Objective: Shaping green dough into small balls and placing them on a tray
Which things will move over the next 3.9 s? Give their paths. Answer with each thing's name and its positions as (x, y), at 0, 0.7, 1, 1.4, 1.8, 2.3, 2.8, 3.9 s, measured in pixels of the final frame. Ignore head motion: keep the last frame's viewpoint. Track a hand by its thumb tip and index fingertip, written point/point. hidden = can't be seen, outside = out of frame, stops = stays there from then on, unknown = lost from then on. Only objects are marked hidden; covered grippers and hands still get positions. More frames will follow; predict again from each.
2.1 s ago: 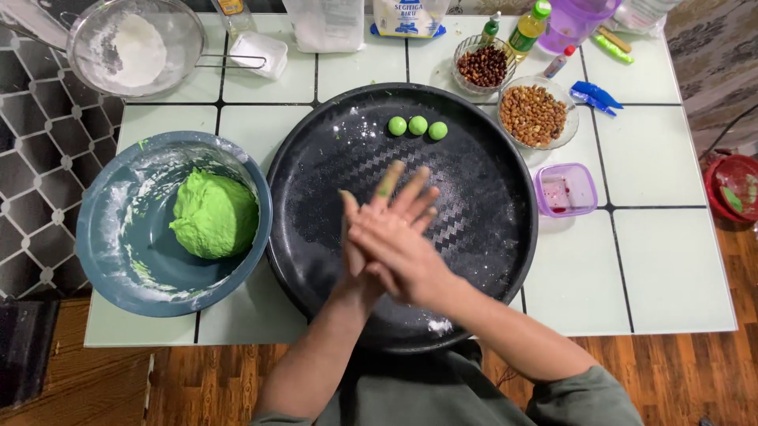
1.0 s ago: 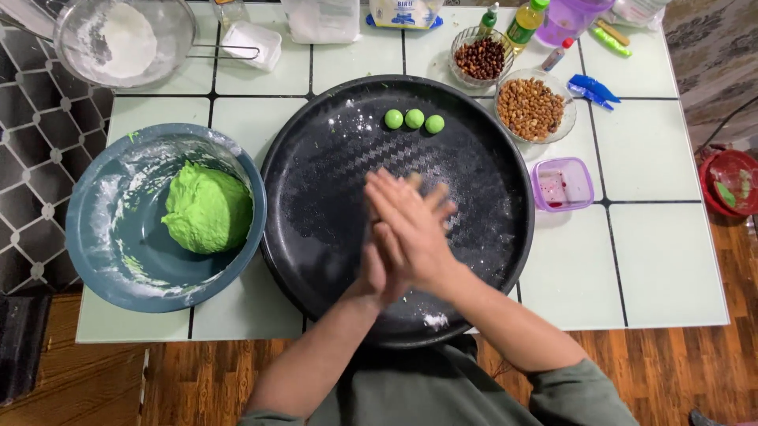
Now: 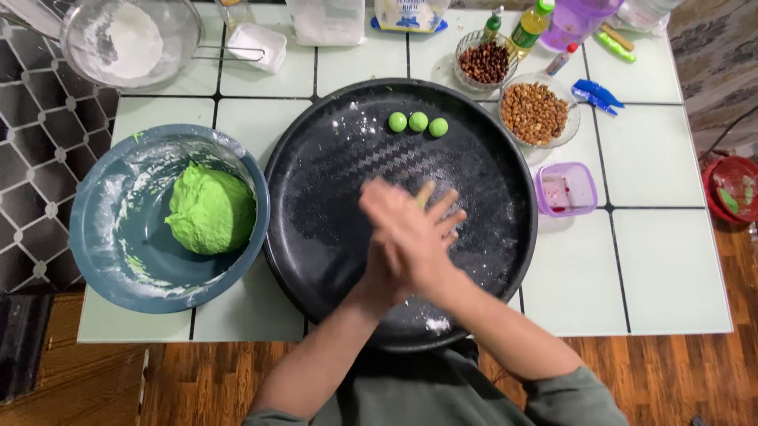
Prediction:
left hand: (343, 179)/(398, 154) (346, 207)/(402, 180) (330, 190)/(408, 160) (343, 178)/(402, 150) (351, 192)/(396, 158) (355, 184)/(419, 162) (360, 190)/(420, 164) (365, 185)/(420, 163)
right hand: (375, 232)/(362, 196) (366, 246)/(351, 214) (365, 239)/(350, 202) (363, 253)/(350, 215) (377, 230)/(368, 192) (367, 254)/(353, 217) (380, 231)/(369, 191) (365, 253)/(353, 215)

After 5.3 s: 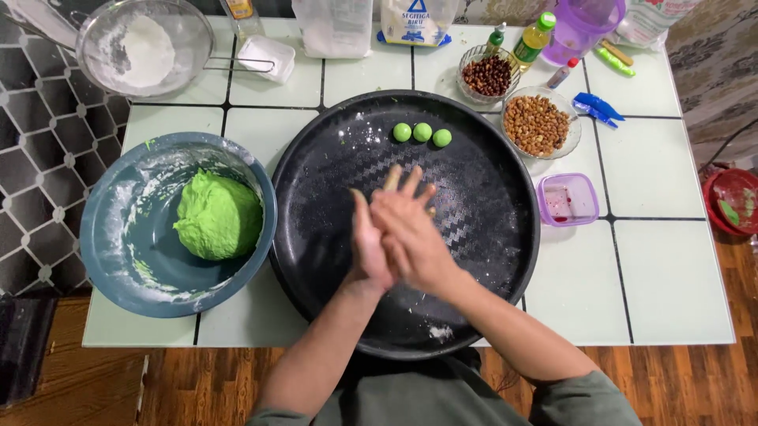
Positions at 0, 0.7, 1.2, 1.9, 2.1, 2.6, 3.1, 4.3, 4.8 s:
small green dough ball: hidden hidden hidden hidden hidden (397, 233) hidden hidden (409, 245)
left hand: (345, 192)/(398, 165) (377, 200)/(425, 177) (357, 186)/(411, 163) (345, 191)/(404, 162) (365, 189)/(414, 165) (345, 183)/(403, 156) (364, 206)/(420, 178) (360, 220)/(425, 184) (350, 206)/(410, 176)
right hand: (384, 239)/(374, 206) (383, 226)/(373, 192) (368, 248)/(358, 215) (374, 241)/(366, 200) (361, 260)/(352, 212) (483, 213)/(467, 152) (364, 271)/(348, 231) (370, 258)/(360, 221) (377, 241)/(371, 202)

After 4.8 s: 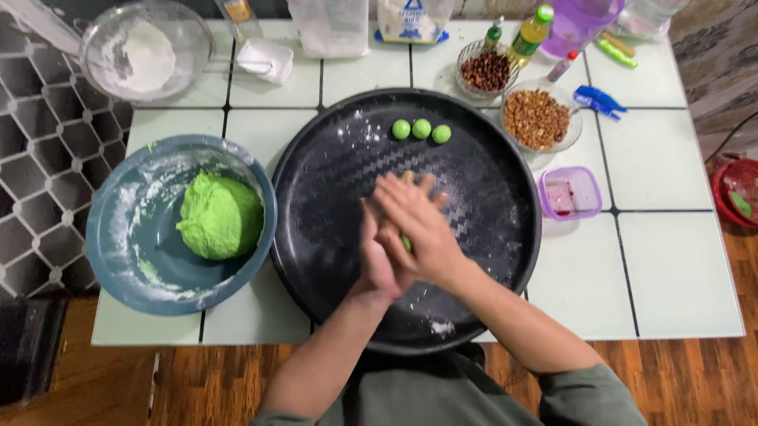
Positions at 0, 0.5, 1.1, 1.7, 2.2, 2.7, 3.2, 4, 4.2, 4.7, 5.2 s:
left hand: (347, 206)/(406, 174) (346, 191)/(405, 160) (360, 193)/(415, 167) (349, 206)/(417, 174) (352, 197)/(418, 170) (350, 192)/(414, 165) (348, 197)/(406, 167) (336, 194)/(395, 162) (343, 186)/(402, 158) (366, 194)/(424, 177) (346, 191)/(405, 166)
right hand: (374, 239)/(367, 200) (357, 265)/(346, 224) (362, 263)/(356, 215) (365, 253)/(360, 208) (369, 249)/(366, 201) (358, 268)/(348, 225) (359, 252)/(353, 201) (360, 251)/(354, 204) (359, 259)/(349, 213) (371, 231)/(366, 190) (366, 240)/(360, 201)

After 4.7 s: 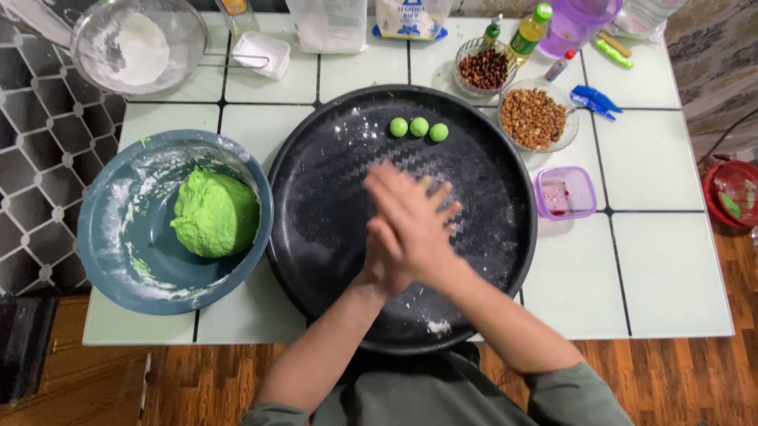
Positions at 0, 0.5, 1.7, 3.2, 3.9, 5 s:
left hand: (365, 193)/(423, 177) (345, 190)/(404, 165) (376, 190)/(414, 166) (365, 192)/(410, 164) (346, 191)/(404, 164) (372, 187)/(407, 161)
right hand: (370, 230)/(365, 189) (364, 239)/(360, 200) (367, 245)/(358, 206) (358, 256)/(348, 213) (370, 242)/(362, 199) (366, 246)/(359, 197)

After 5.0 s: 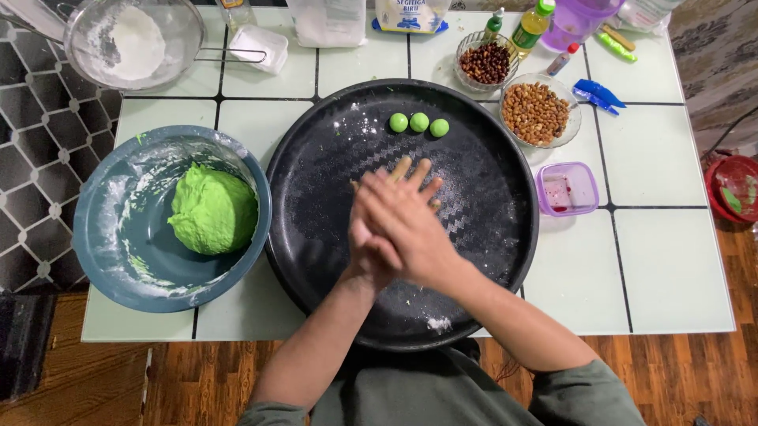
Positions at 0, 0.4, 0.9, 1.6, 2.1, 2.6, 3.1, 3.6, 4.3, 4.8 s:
small green dough ball: hidden (390, 222) hidden hidden (407, 239) (403, 228) (411, 230) (415, 237) (404, 233) (397, 231)
left hand: (372, 182)/(407, 155) (339, 179)/(395, 151) (344, 177)/(406, 145) (384, 172)/(419, 141) (357, 180)/(423, 147) (350, 171)/(405, 136) (339, 180)/(405, 131) (400, 215)/(364, 201) (360, 181)/(420, 147) (346, 176)/(405, 143)
right hand: (365, 242)/(359, 192) (427, 213)/(403, 158) (377, 256)/(357, 195) (380, 254)/(361, 195) (488, 237)/(433, 154) (499, 224)/(451, 148) (518, 245)/(513, 163) (392, 164)/(467, 162) (379, 237)/(372, 192) (430, 209)/(420, 173)

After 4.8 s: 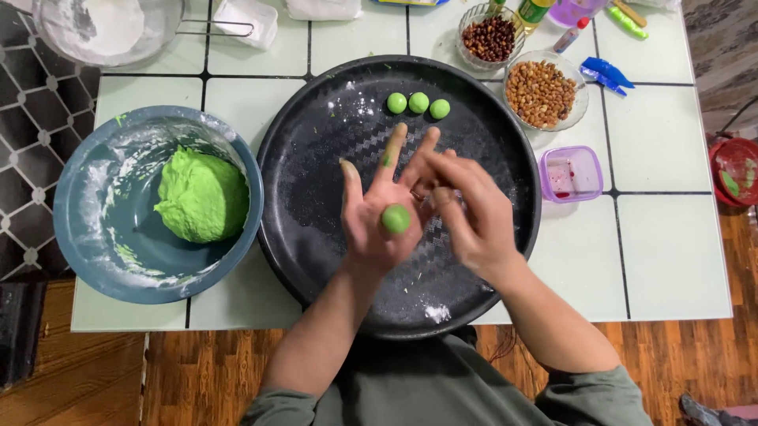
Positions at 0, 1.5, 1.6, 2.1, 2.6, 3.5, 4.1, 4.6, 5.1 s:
small green dough ball: (396, 219) hidden hidden hidden hidden (387, 228) (398, 227) (403, 239) (407, 241)
left hand: (341, 161)/(404, 124) (361, 172)/(423, 148) (369, 180)/(431, 155) (327, 178)/(399, 142) (378, 190)/(422, 161) (333, 185)/(394, 148) (339, 167)/(413, 135) (359, 168)/(441, 149) (372, 174)/(457, 157)
right hand: (431, 198)/(421, 159) (357, 264)/(340, 213) (366, 246)/(354, 189) (348, 273)/(332, 224) (347, 273)/(333, 219) (377, 245)/(358, 186) (429, 268)/(366, 184) (450, 271)/(365, 186) (453, 270)/(368, 216)

